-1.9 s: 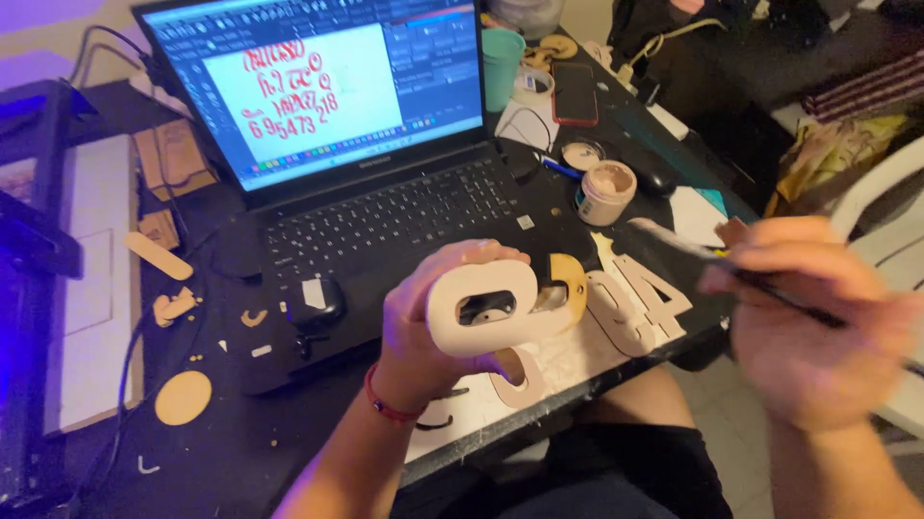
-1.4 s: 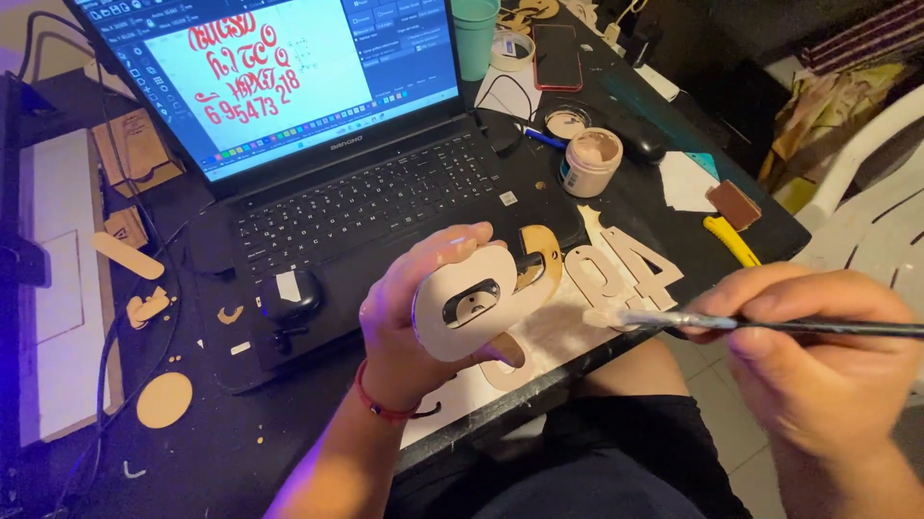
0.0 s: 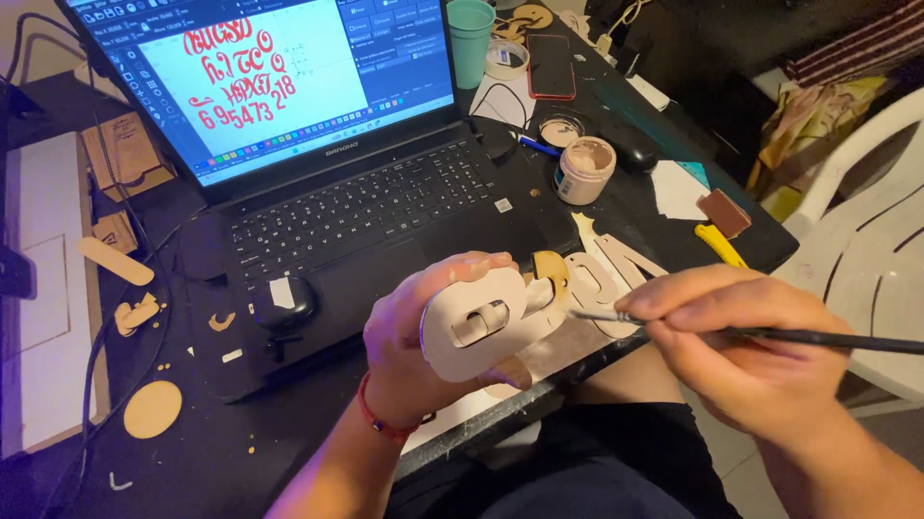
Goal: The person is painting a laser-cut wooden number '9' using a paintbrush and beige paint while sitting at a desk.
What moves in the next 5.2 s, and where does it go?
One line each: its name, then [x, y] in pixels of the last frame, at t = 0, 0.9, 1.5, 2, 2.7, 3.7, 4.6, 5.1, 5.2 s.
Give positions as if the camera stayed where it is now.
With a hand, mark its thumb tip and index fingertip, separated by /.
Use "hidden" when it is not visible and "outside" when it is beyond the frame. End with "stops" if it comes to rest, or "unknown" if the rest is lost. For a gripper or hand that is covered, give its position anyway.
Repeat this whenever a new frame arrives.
beige wooden number 9: [498, 317] [504, 320] [505, 325] [501, 322] [508, 331] [529, 347] [518, 343] stops
black-handled paintbrush: [751, 333] [755, 391] [778, 313] [785, 403] [764, 439] [768, 387] [777, 325] [769, 292] [763, 298]
left hand: [521, 385]/[481, 271] [518, 393]/[487, 267] [519, 397]/[493, 270] [517, 391]/[482, 268] [523, 402]/[500, 276] [560, 412]/[525, 305] [525, 420]/[520, 291] [516, 421]/[538, 311] [512, 418]/[536, 310]
right hand: [653, 333]/[675, 321] [667, 359]/[664, 357] [708, 316]/[722, 305] [792, 425]/[805, 418] [749, 456]/[704, 408] [664, 374]/[691, 363] [699, 333]/[715, 322] [666, 333]/[683, 305] [654, 335]/[669, 317]

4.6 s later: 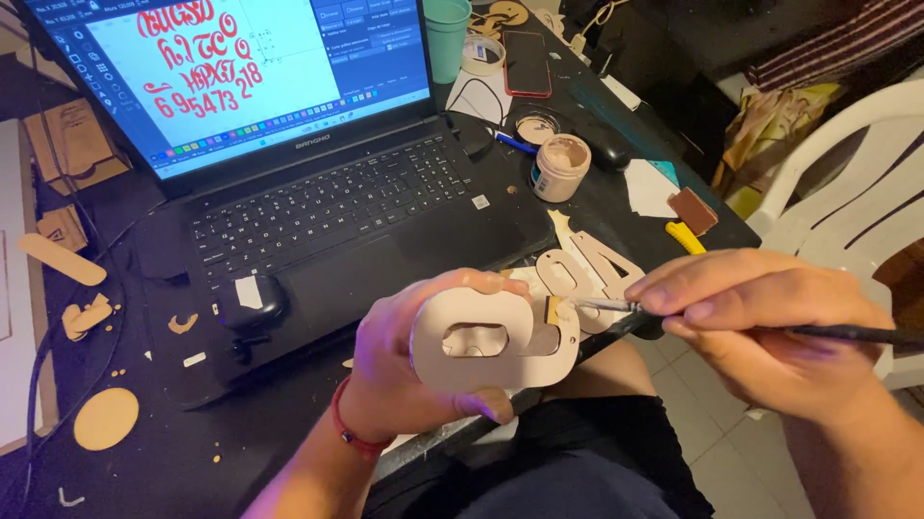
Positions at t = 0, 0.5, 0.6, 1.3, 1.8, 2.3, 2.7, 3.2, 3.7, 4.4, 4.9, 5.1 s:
beige wooden number 9: [498, 343] [501, 349] [497, 346] [506, 347] [498, 342] [497, 341] [491, 343] [487, 356] [486, 348] [490, 343] [477, 336] [484, 341]
black-handled paintbrush: [751, 321] [744, 289] [739, 295] [733, 243] [736, 251] [742, 332] [732, 304] [709, 262] [724, 328] [763, 405] [729, 429] [700, 415]
left hand: [506, 422]/[500, 290] [497, 425]/[518, 310] [494, 421]/[516, 309] [491, 415]/[516, 298] [478, 406]/[505, 288] [488, 406]/[507, 290] [477, 404]/[508, 293] [448, 405]/[514, 309] [462, 401]/[512, 311] [467, 407]/[506, 297] [444, 385]/[489, 270] [446, 389]/[498, 276]
right hand: [676, 330]/[692, 319] [645, 330]/[662, 303] [634, 333]/[648, 315] [646, 287]/[663, 263] [690, 268]/[711, 251] [726, 348]/[754, 325] [706, 323]/[727, 302] [660, 310]/[672, 294] [702, 342]/[718, 327] [755, 404]/[741, 400] [735, 438]/[774, 445] [669, 417]/[701, 407]

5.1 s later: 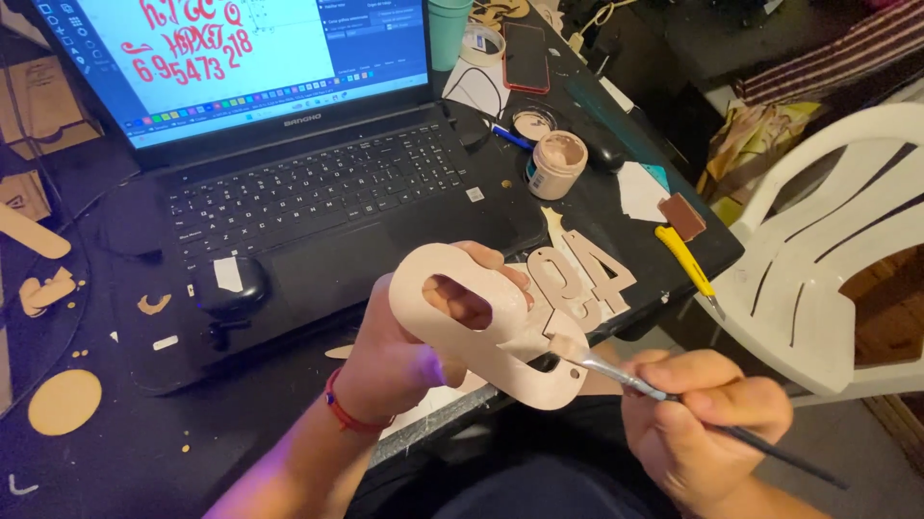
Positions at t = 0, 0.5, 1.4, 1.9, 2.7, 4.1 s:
black-handled paintbrush: [696, 412] [714, 432] [696, 445] [712, 413] [681, 453] [734, 286]
left hand: [450, 376]/[501, 263] [440, 368]/[488, 250] [464, 389]/[484, 263] [477, 395]/[492, 267] [496, 397]/[491, 276] [452, 401]/[482, 262]
right hand: [664, 413]/[698, 404] [726, 461]/[735, 452] [705, 476]/[730, 472] [724, 468]/[735, 440] [706, 481]/[672, 467] [715, 288]/[718, 276]

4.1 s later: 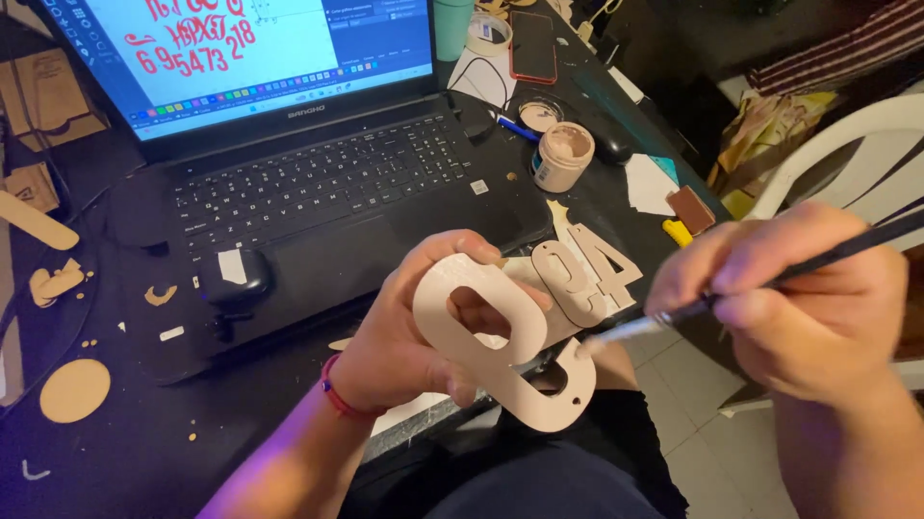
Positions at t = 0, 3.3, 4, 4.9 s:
beige wooden number 9: [502, 346] [512, 296] stops
black-handled paintbrush: [751, 288] [688, 346] [700, 365] [636, 388]
left hand: [460, 404]/[491, 262] [452, 407]/[414, 447] [472, 390]/[452, 306] [473, 415]/[433, 299]
right hand: [731, 290]/[734, 278] [692, 363]/[687, 372] [670, 388]/[683, 375] [602, 414]/[611, 404]

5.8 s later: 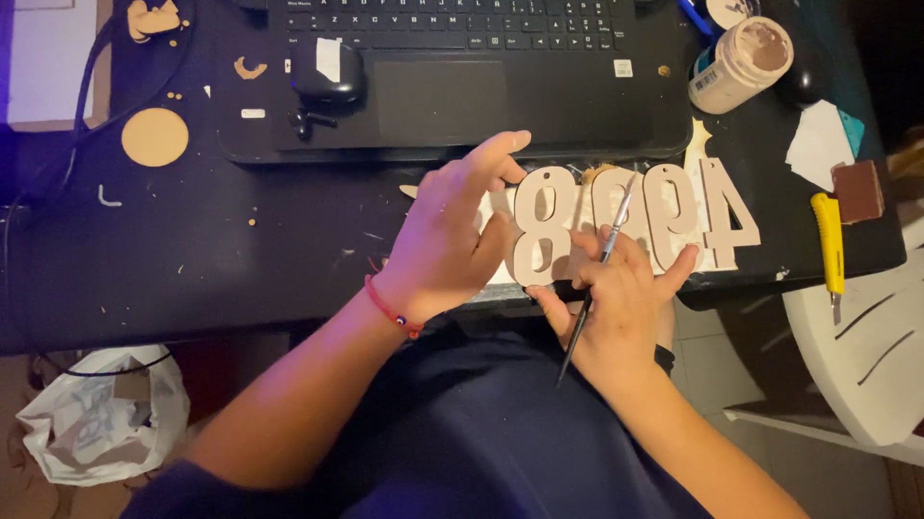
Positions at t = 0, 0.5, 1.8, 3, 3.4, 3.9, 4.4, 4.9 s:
black-handled paintbrush: [593, 285] [614, 283] [774, 374] [729, 342] [719, 339] [722, 334] [691, 344] [804, 430]
beige wooden number 8: [543, 226] [551, 219] [604, 372] [602, 269] [599, 269] [604, 274] [599, 280] [649, 376]
left hand: [494, 206]/[523, 142] [499, 248]/[516, 152] [573, 383]/[593, 381] [568, 322]/[538, 221] [566, 324]/[538, 227] [570, 324]/[541, 232] [567, 325]/[537, 243] [605, 427]/[579, 313]
right hand: [533, 287]/[578, 296] [545, 289]/[595, 310] [677, 360]/[678, 409] [647, 315]/[704, 319] [642, 316]/[698, 322] [649, 309]/[697, 323] [597, 348]/[666, 358] [709, 439]/[775, 476]

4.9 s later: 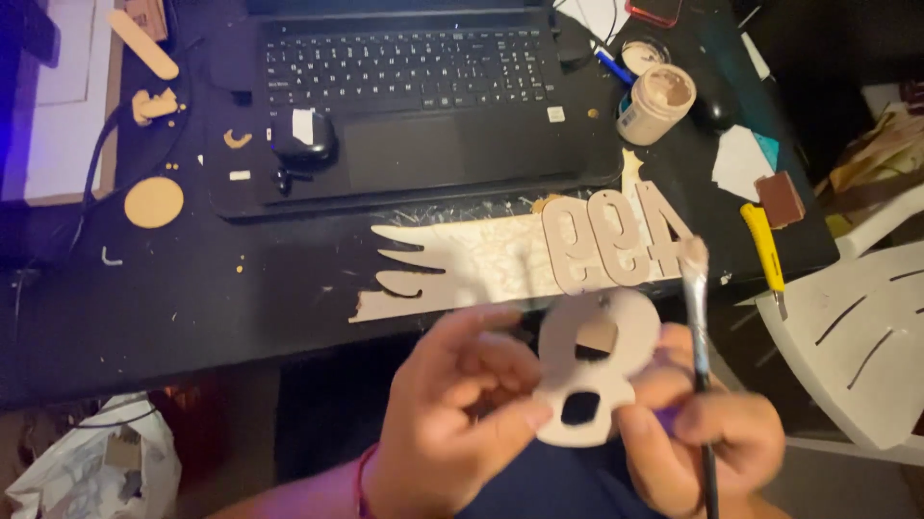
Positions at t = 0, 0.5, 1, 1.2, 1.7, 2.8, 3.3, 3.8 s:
black-handled paintbrush: [703, 389] [737, 425] [755, 444] [809, 373] [835, 368] [805, 327] [709, 186] [690, 182]
beige wooden number 8: [592, 369] [587, 427] [583, 471] [522, 291] [511, 250] stops
left hand: [546, 409]/[513, 313] [578, 439]/[541, 335] [550, 416]/[524, 414] [514, 316]/[496, 330] [504, 281]/[480, 252] [413, 287]/[415, 291] [351, 290]/[351, 306] [381, 298]/[338, 327]
right hand: [632, 409]/[686, 433] [714, 486]/[653, 503] [694, 473]/[686, 472] [761, 418]/[786, 426] [780, 383]/[803, 403] [789, 360]/[762, 319] [710, 191]/[704, 178] [686, 183]/[676, 172]

